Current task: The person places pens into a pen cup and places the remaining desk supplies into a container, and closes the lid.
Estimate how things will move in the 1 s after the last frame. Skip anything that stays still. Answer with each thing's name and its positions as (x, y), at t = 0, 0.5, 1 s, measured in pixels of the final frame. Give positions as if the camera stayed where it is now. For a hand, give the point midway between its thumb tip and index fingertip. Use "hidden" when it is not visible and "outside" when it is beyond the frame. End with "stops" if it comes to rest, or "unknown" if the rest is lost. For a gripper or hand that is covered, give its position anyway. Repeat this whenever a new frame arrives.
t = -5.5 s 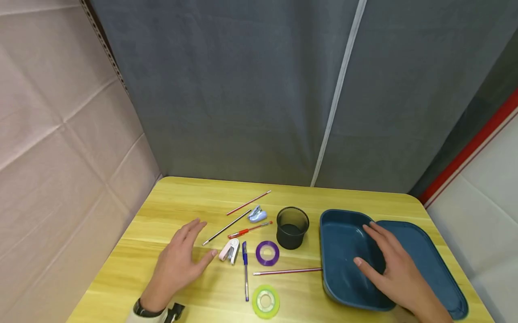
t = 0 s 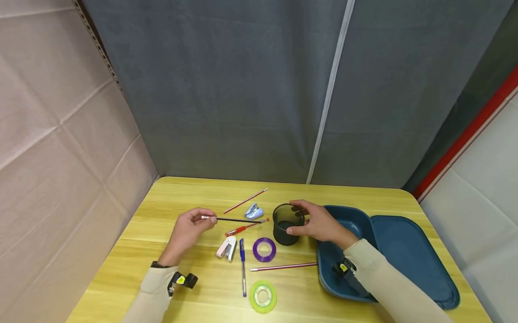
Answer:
left hand: (214, 219) (212, 211) (219, 203)

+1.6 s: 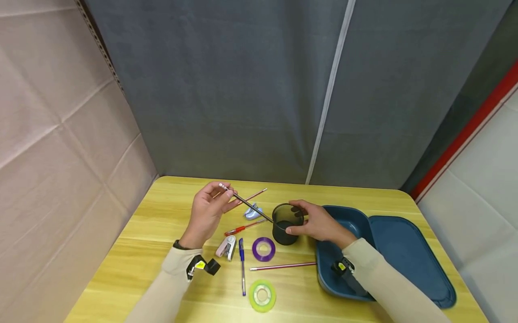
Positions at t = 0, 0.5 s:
black pencil: (246, 203) (265, 200)
left hand: (230, 191) (251, 186)

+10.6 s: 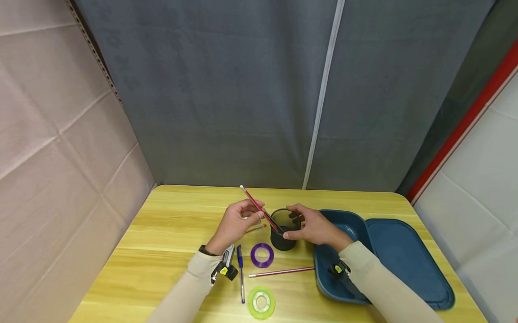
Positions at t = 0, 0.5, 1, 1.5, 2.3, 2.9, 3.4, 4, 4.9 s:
red pencil: (260, 208) (267, 216) (270, 221) stops
left hand: (264, 211) (268, 216) (268, 217) (263, 214) (247, 215) (239, 227) (240, 233) (239, 233) (239, 225)

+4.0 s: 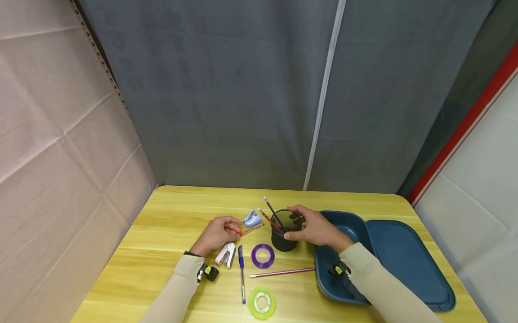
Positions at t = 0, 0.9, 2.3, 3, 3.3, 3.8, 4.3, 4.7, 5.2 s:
red pen: (246, 232) (245, 227) (246, 214) (254, 209) (259, 212) (268, 215) (271, 220) (276, 223) (276, 223)
left hand: (240, 233) (239, 225) (239, 206) (247, 204) (252, 205) (260, 211) (264, 216) stops

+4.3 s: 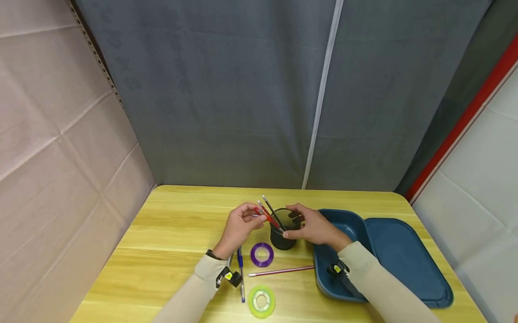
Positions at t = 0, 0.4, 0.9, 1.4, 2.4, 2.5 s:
left hand: (264, 215) (262, 216) (261, 217) (258, 219) (247, 247) (247, 251)

